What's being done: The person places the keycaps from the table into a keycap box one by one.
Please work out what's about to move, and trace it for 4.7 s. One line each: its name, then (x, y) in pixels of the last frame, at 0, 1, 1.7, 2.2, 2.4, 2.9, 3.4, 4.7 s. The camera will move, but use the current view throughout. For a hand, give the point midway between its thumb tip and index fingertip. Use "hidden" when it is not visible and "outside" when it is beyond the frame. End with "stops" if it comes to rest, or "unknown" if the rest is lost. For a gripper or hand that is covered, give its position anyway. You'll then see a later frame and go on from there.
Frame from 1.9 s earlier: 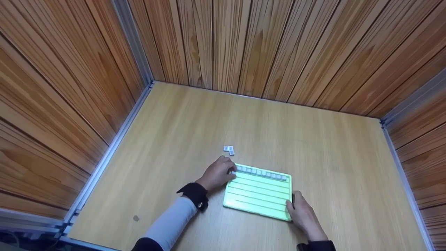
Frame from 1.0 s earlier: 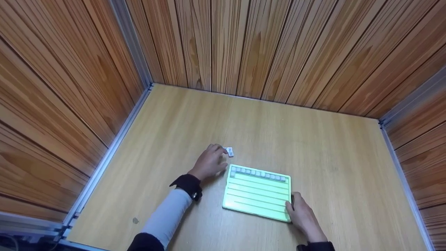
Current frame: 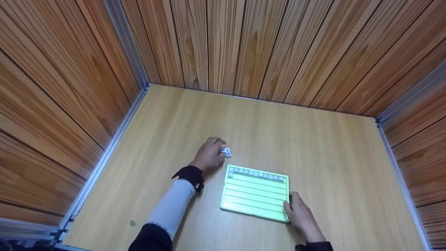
small white keycap: (223, 150) (223, 151) (221, 152) (224, 154) (226, 154) (229, 160) (233, 166) (235, 175)
left hand: (228, 150) (227, 153) (227, 154) (228, 155) (232, 156) (236, 162) (239, 169) (241, 177)

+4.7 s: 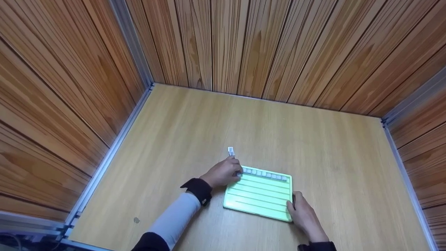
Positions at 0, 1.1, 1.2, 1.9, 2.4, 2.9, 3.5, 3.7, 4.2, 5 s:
small white keycap: (231, 149) hidden hidden (231, 149) hidden hidden (232, 150) (232, 150) (232, 153) (238, 162)
left hand: (244, 177) (241, 162) (239, 160) (235, 151) (238, 151) (235, 152) (237, 152) (238, 152) (242, 156) (245, 164)

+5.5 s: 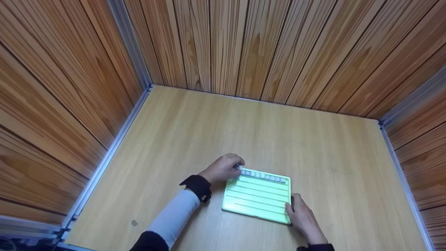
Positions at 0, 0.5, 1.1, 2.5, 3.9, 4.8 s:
small white keycap: (240, 167) (242, 171) (244, 173) hidden (242, 178) (242, 178)
left hand: (245, 169) (247, 172) (249, 175) (247, 173) (240, 157) (240, 162)

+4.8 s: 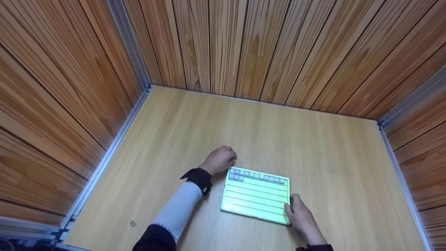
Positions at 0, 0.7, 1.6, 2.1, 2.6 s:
small white keycap: hidden (238, 168) (247, 174) (246, 174) hidden
left hand: (239, 162) (245, 171) (254, 179) stops

